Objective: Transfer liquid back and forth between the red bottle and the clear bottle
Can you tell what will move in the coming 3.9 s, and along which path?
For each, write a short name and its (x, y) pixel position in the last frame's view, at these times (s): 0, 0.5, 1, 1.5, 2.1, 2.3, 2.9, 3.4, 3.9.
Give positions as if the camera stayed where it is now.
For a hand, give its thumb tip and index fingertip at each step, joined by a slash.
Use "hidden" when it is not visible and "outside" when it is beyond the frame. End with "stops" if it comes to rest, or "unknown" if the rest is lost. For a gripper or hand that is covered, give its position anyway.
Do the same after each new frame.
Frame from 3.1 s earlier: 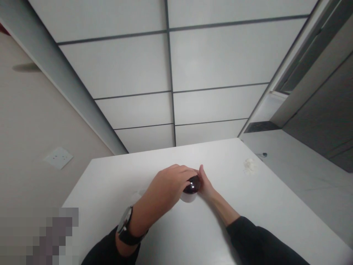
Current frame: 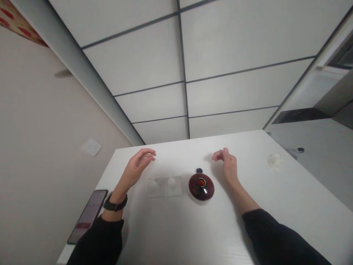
translucent plastic dropper: (154, 184) (154, 184) (151, 184) (148, 176) stops
left hand: (154, 154)/(159, 153) (157, 196)/(161, 182) (154, 194)/(158, 186) (145, 182)/(152, 173) (143, 184)/(149, 173) (143, 185)/(148, 163) stops
right hand: (220, 147)/(214, 152) (220, 150)/(213, 163) stops

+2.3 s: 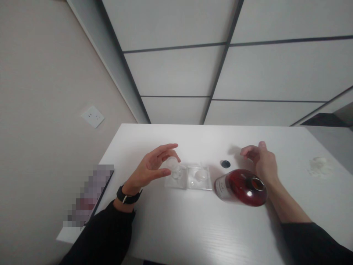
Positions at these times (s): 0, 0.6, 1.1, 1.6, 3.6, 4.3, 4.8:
translucent plastic dropper: (172, 165) (172, 166) (171, 164) (172, 164) (171, 155) (168, 150) (169, 149)
left hand: (172, 175)/(177, 145) (173, 176)/(179, 148) (172, 173)/(177, 147) (172, 173)/(177, 148) (170, 155)/(171, 146) (167, 149)/(170, 143) (167, 149)/(170, 143)
right hand: (262, 141)/(243, 155) (261, 141)/(243, 156) (261, 141)/(244, 155) (261, 141)/(243, 155) (211, 187)/(202, 169) (208, 179)/(200, 177) (215, 182)/(201, 178)

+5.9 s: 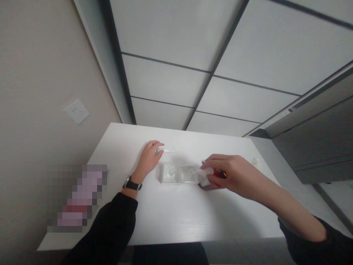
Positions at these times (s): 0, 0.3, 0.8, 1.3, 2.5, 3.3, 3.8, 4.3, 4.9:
translucent plastic dropper: (204, 172) (212, 163) (191, 151) stops
right hand: (212, 172)/(202, 171) (215, 163)/(213, 161) (195, 151)/(194, 149) (203, 147)/(202, 144) unknown

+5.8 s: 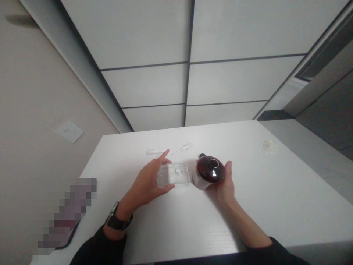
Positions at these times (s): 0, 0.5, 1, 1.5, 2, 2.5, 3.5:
red bottle: (208, 172) (208, 179) (207, 200) (190, 216) (186, 222) (187, 220) (185, 216)
clear square glass bottle: (164, 175) (164, 177) (159, 178) (153, 202) (152, 211) (153, 215) (152, 209)
left hand: (171, 185)/(168, 151) (175, 191)/(168, 150) (158, 191)/(154, 170) (151, 222)/(144, 191) (144, 238)/(143, 194) (148, 249)/(149, 197) (145, 241)/(150, 193)
right hand: (230, 161)/(205, 159) (226, 166)/(203, 165) (227, 186)/(201, 185) (207, 196)/(180, 200) (202, 199)/(174, 205) (202, 198)/(175, 203) (201, 196)/(174, 202)

